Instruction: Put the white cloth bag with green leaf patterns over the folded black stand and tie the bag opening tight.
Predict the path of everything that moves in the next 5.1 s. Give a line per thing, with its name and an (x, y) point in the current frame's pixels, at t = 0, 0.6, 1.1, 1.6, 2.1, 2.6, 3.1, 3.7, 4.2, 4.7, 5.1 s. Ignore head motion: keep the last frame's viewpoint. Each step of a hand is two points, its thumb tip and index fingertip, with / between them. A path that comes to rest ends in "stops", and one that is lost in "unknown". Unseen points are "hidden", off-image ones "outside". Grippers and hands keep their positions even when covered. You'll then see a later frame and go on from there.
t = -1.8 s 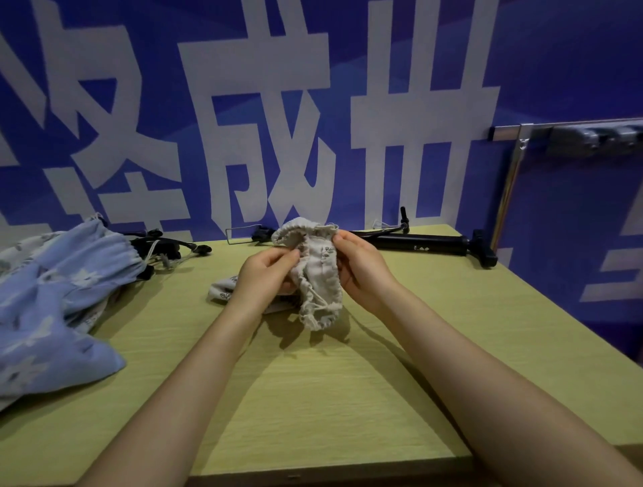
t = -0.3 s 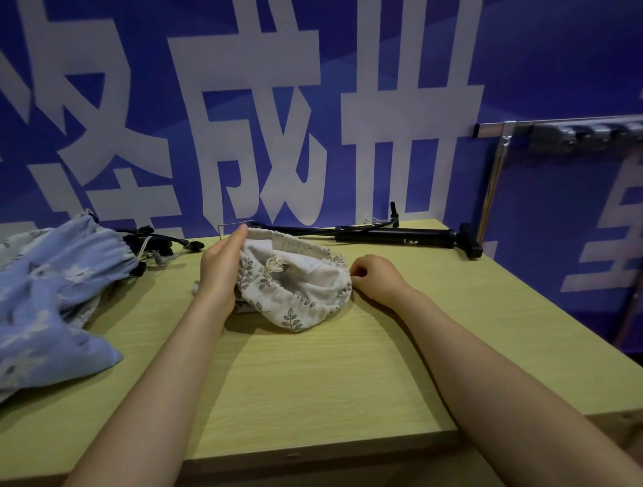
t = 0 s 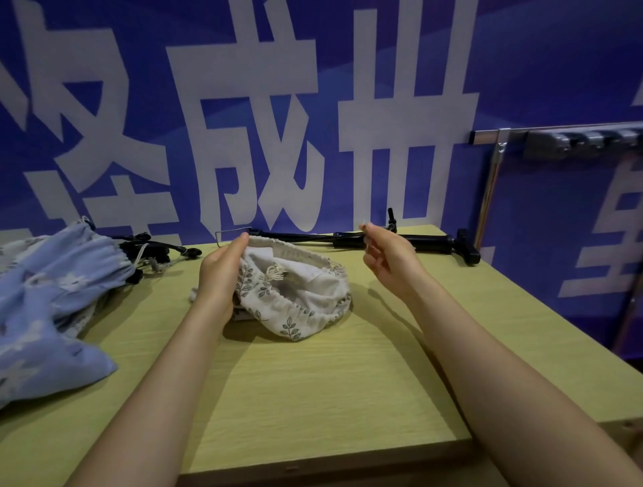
white leaf-patterned drawstring bag: (289, 287) (285, 293) (278, 272) (296, 281) (317, 292) (322, 293) (313, 301) stops
black folding stand (hand pump): (354, 240) (354, 240) (354, 240) (354, 240) (361, 238) (360, 244) (343, 204) (302, 262) (312, 259) (334, 251) (348, 249)
left hand: (248, 233)/(256, 243) (269, 239)/(278, 246) (226, 228)/(237, 234) (248, 240)/(262, 250) (301, 253)/(299, 274) (303, 264)/(289, 285) (239, 230)/(240, 230) (168, 252)/(150, 256) (150, 240)/(148, 240) (156, 240)/(147, 237) (187, 229)/(177, 224)
right hand: (363, 229)/(356, 232) (303, 271)/(302, 272) (296, 271)/(296, 274) (329, 250)/(329, 263) (425, 244)/(435, 235) (393, 253)/(426, 259) (400, 246)/(415, 253) (387, 268)/(408, 265) (386, 268)/(407, 270) (393, 263)/(413, 262) (389, 260)/(411, 266)

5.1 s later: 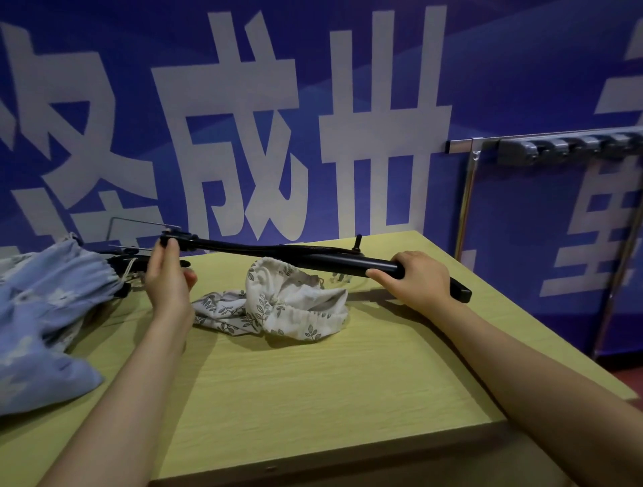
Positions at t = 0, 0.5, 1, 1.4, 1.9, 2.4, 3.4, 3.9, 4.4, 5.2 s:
black folding stand (hand pump): (313, 258) (332, 258) (340, 255) (341, 235) (307, 264) (301, 269) (291, 271) (296, 266) (297, 263) (319, 253)
left hand: (172, 242)/(163, 237) (222, 244)/(213, 235) (258, 242)/(247, 230) (259, 241)/(275, 257) (290, 257)/(298, 257) (278, 261)/(281, 261) (271, 263)/(272, 261) (271, 260)/(273, 258) (263, 252)/(270, 252) (250, 246)/(262, 255)
right hand: (368, 266)/(391, 271) (367, 261)/(388, 260) (362, 258)/(385, 253) (366, 247)/(389, 246) (355, 236)/(358, 229) (384, 233)/(386, 239) (375, 262)/(371, 255) (378, 256)/(381, 251) (381, 250)/(375, 258) (399, 243)/(390, 243)

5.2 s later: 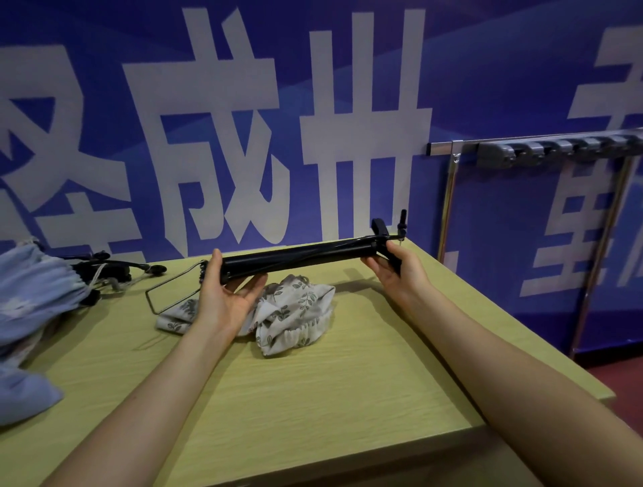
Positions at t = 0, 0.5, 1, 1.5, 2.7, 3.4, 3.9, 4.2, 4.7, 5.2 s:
white leaf-patterned drawstring bag: (284, 316) (284, 316) (284, 316) (284, 316) (233, 311) (282, 309) (285, 311) (293, 308) (310, 318) (296, 317)
black folding stand (hand pump): (299, 256) (313, 247) (298, 248) (332, 261) (404, 237) (375, 227) (361, 212) (358, 213) (322, 195) (258, 192)
left hand: (227, 250)/(240, 259) (223, 256)/(222, 254) (225, 245)/(219, 246) (275, 259)/(268, 266) (304, 303)/(299, 296) (277, 261)/(290, 268) (263, 241)/(276, 264) (269, 240)/(280, 267) (280, 249)/(308, 248) (265, 241)/(283, 244)
right hand: (381, 245)/(372, 245) (392, 247)/(387, 246) (386, 244)/(380, 242) (346, 245)/(344, 250) (363, 246)/(380, 245) (325, 251)/(353, 237) (302, 270)/(327, 233) (301, 271)/(324, 232) (320, 248)/(305, 233) (309, 266)/(316, 253)

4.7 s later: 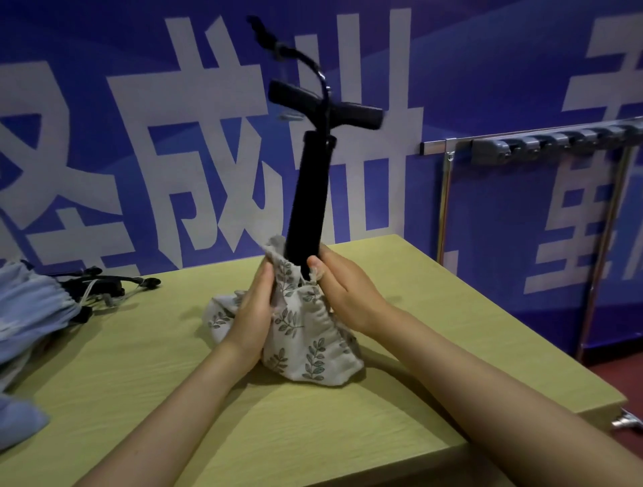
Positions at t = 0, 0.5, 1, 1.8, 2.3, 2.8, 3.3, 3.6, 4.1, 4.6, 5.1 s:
white leaf-patterned drawstring bag: (296, 331) (285, 330) (263, 323) (200, 265) (191, 257) (177, 288) (184, 281) (181, 298) (189, 328) (233, 284) (222, 323)
black folding stand (hand pump): (309, 201) (244, 200) (186, 208) (122, 105) (149, 80) (175, 118) (218, 119) (235, 124) (226, 118) (229, 61) (158, 87)
left hand: (269, 258)/(299, 255) (252, 251)/(272, 252) (207, 244)/(225, 250) (68, 101)/(116, 121) (81, 97)/(107, 98) (89, 104)/(131, 121) (139, 87)/(159, 101) (119, 110)/(136, 92) (192, 175)/(204, 192) outside outside
right hand: (309, 255)/(295, 240) (300, 273)/(309, 259) (295, 285)/(300, 311) (250, 124)/(238, 139) (287, 89)/(279, 100) (247, 98)/(245, 121) (171, 64)/(224, 86) (238, 95)/(257, 110) (237, 92)/(253, 110) (230, 25)/(247, 42) (176, 36)/(200, 70)

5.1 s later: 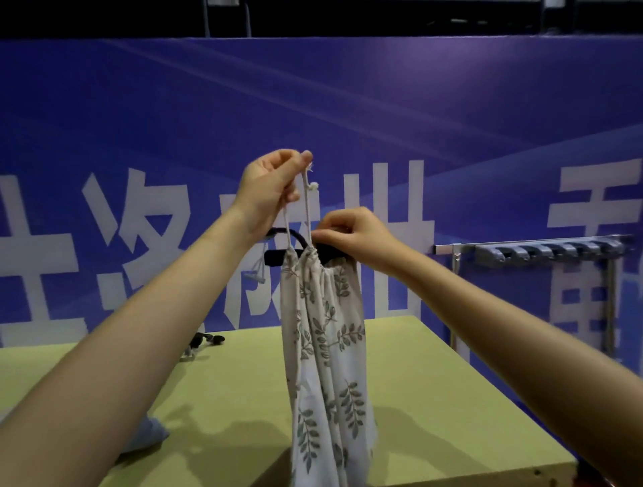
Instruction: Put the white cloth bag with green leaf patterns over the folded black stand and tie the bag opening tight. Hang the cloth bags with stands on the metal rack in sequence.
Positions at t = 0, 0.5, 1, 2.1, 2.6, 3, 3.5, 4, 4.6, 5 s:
white leaf-patterned drawstring bag: (327, 367) (355, 365) (346, 371) (394, 269) (475, 302) (522, 328) (495, 345) (514, 340) (492, 338) (492, 338)
black folding stand (hand pump): (301, 253) (310, 249) (326, 252) (389, 228) (461, 254) (514, 294) (493, 316) (494, 310) (499, 302) (499, 302)
left hand: (307, 155)/(302, 166) (299, 175)/(309, 188) (301, 180)/(317, 181) (392, 183)/(387, 186) (454, 198)/(457, 193) (508, 246)/(517, 242) (494, 271)/(502, 278) (468, 270)/(475, 271) (294, 296)/(299, 294) (107, 321)/(118, 325)
right hand: (312, 233)/(317, 243) (310, 196)/(314, 208) (322, 185)/(324, 193) (401, 174)/(414, 183) (469, 194)/(473, 192) (528, 248)/(530, 245) (512, 273)/(513, 271) (518, 266)/(519, 270) (339, 281)/(331, 279) (194, 319)/(189, 316)

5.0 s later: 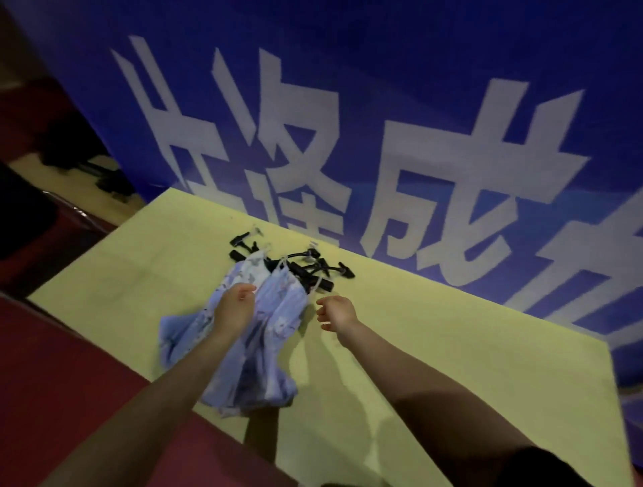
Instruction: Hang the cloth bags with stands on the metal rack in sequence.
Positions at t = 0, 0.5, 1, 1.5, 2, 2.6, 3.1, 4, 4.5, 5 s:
blue floral bag with black stand: (266, 341) (268, 358) (313, 321) (368, 315) (381, 330) (370, 341) (365, 350) (489, 394) outside outside
left hand: (249, 294)/(258, 297) (273, 291)/(278, 292) (307, 254)/(315, 250) (351, 246)/(353, 265) (377, 266)/(374, 281) (391, 273)/(389, 271) (400, 277)/(404, 284) (542, 311)/(545, 323) outside outside
right hand: (323, 304)/(318, 309) (279, 299)/(288, 309) (313, 260)/(314, 259) (401, 250)/(389, 262) (418, 252)/(414, 282) (419, 274)/(402, 286) (428, 281)/(410, 301) (536, 339)/(533, 344) outside outside

